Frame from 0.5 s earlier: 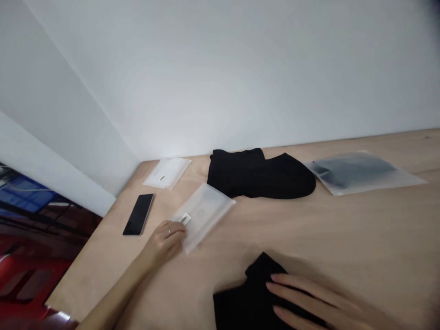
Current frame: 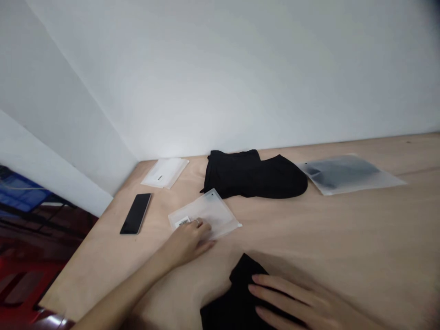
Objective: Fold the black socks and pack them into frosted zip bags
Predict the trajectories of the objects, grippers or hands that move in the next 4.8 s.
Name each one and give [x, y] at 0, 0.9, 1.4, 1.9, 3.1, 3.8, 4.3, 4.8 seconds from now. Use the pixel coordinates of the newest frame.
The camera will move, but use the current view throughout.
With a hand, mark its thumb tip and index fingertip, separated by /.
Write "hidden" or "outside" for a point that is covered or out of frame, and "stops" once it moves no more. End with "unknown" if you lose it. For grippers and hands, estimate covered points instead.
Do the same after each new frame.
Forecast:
black sock: [242, 301] [233, 302] [235, 292] [235, 284] [219, 229] [214, 231] [220, 236] [229, 271]
frosted zip bag: [205, 218] [227, 241] [229, 233] [228, 234] [221, 232] [217, 234] [221, 243] [234, 274]
left hand: [211, 243]/[210, 236] [227, 263]/[225, 267] [230, 260]/[234, 261] [226, 262]/[238, 243] [233, 262]/[231, 269] [230, 262]/[226, 269] [231, 249]/[242, 222] [238, 246]/[237, 216]
right hand: [285, 322]/[256, 309] [267, 312]/[245, 303] [263, 275]/[239, 261] [247, 322]/[226, 291] [234, 249]/[214, 237] outside/[212, 269] [258, 225]/[257, 228] [251, 220]/[250, 218]

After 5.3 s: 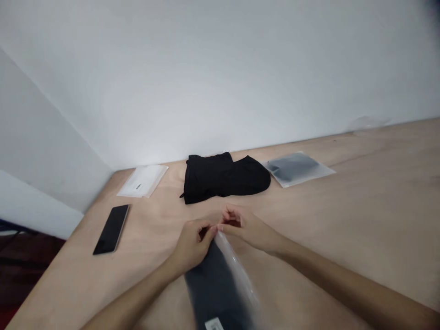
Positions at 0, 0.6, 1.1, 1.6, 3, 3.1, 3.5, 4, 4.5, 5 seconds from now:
black sock: [214, 289] [200, 264] [218, 270] [292, 152] [293, 165] stops
frosted zip bag: [219, 288] [206, 264] [225, 270] [296, 157] [297, 166] stops
left hand: [217, 225]/[213, 241] [196, 206]/[194, 220] [199, 210]/[202, 207] [191, 210]/[193, 204] [192, 214]/[195, 207] [192, 214]/[195, 208] [193, 214]/[197, 210] stops
right hand: [214, 228]/[230, 222] [245, 296]/[244, 274] [221, 252]/[248, 266] [309, 156]/[300, 157] [293, 153]/[299, 147] [278, 155]/[283, 144] [265, 162]/[269, 155] unknown

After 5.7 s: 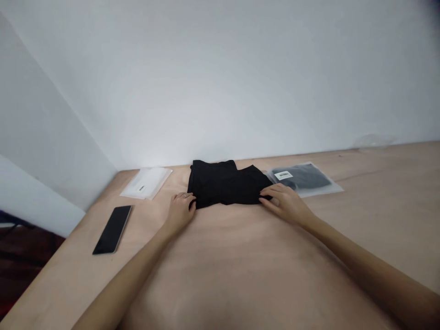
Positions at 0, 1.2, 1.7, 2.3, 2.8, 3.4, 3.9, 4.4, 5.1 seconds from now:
black sock: [228, 184] hidden [235, 289] [234, 285] [234, 275] [229, 264] [230, 263] [232, 265] [236, 272]

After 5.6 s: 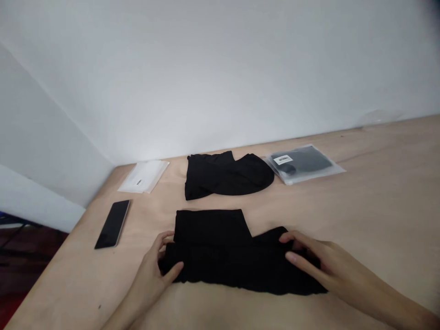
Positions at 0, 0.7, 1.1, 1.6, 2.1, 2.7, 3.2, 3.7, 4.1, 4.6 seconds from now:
black sock: [234, 255] [236, 254] [235, 252] [239, 262] [246, 264] [275, 244] [231, 259] [230, 260] [230, 261] [243, 257]
left hand: [180, 258]/[176, 235] [176, 231]/[176, 214] [179, 219]/[187, 207] [177, 274]/[184, 264] [226, 321]/[235, 271] [208, 289]/[216, 264] [202, 277]/[205, 241] [201, 276]/[207, 251] [159, 181]/[156, 177] [159, 180]/[155, 175]
right hand: [284, 249]/[280, 244] [263, 228]/[262, 219] [242, 220]/[234, 217] [268, 294]/[253, 276] [298, 262]/[291, 237] [325, 209]/[327, 207] [251, 257]/[239, 244] [252, 243]/[248, 223] [246, 248]/[242, 235] [274, 241]/[261, 223]

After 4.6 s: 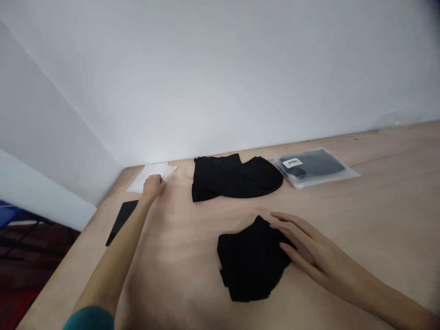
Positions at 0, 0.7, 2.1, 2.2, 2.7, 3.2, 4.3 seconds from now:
black sock: [252, 259] [246, 274] [227, 282] [225, 275] [221, 268] [217, 260] [209, 238]
frosted zip bag: [153, 178] [189, 233] [194, 239] [194, 240] [196, 240] [199, 228] [196, 227]
left hand: [166, 181]/[163, 176] [198, 241]/[199, 250] [209, 251]/[213, 261] [210, 250]/[213, 261] [212, 245]/[211, 259] [192, 261]/[196, 259] [189, 251]/[192, 260]
right hand: [284, 244]/[270, 226] [280, 257]/[252, 254] [246, 277]/[223, 274] [238, 264]/[220, 261] [230, 255]/[210, 254] [243, 285]/[208, 264] [222, 256]/[204, 247]

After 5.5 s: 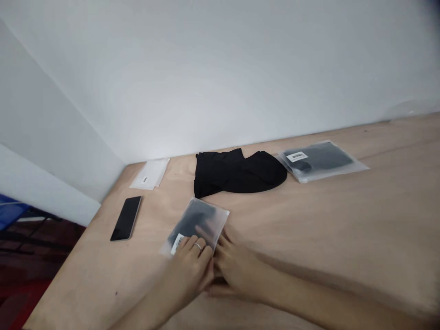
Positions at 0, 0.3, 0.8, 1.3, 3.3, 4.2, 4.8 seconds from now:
black sock: [195, 226] [196, 232] [198, 233] [202, 252] [320, 146] [319, 155] [319, 155]
frosted zip bag: [196, 233] [199, 239] [200, 240] [205, 257] [324, 149] [322, 157] [322, 157]
left hand: [205, 258]/[209, 265] [204, 238]/[207, 213] [210, 244]/[210, 216] [210, 246]/[205, 215] [201, 200]/[202, 192] [201, 201]/[203, 194] [201, 202]/[203, 189]
right hand: [206, 296]/[190, 250] [224, 326]/[198, 268] [217, 293]/[206, 281] [223, 216]/[226, 220] [316, 143]/[316, 143] [284, 156]/[291, 149] [287, 157]/[294, 147]

